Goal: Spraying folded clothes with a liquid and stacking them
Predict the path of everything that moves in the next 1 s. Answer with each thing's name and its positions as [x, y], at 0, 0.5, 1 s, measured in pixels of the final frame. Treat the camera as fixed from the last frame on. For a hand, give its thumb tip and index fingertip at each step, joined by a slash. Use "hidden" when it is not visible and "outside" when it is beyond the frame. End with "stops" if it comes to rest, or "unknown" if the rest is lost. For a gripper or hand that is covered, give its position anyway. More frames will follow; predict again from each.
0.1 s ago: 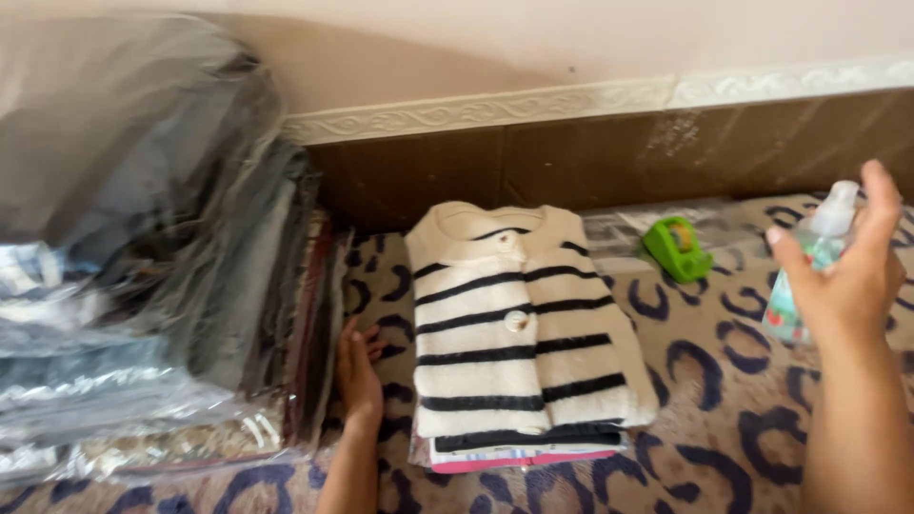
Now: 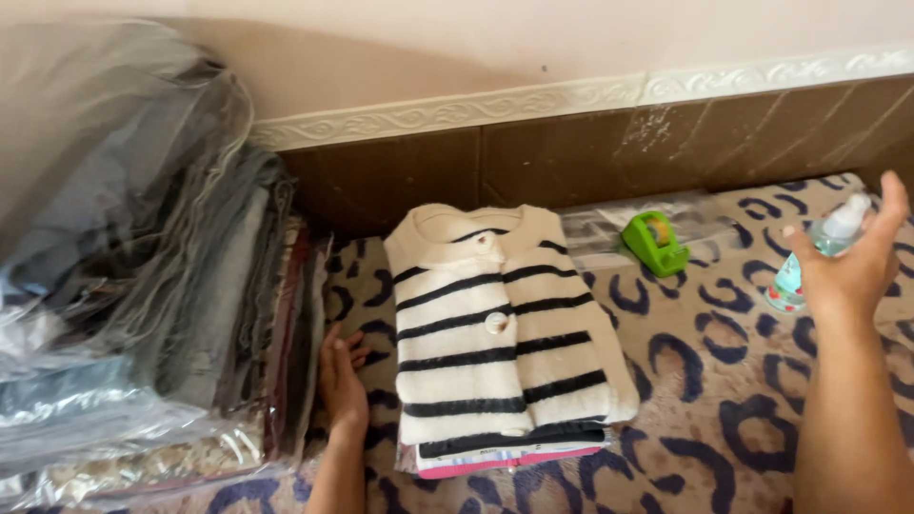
mint green spray bottle: [814, 257] [820, 278] [820, 278]
right hand: [790, 232]/[887, 176] [890, 220]/outside [643, 264]/[698, 219]

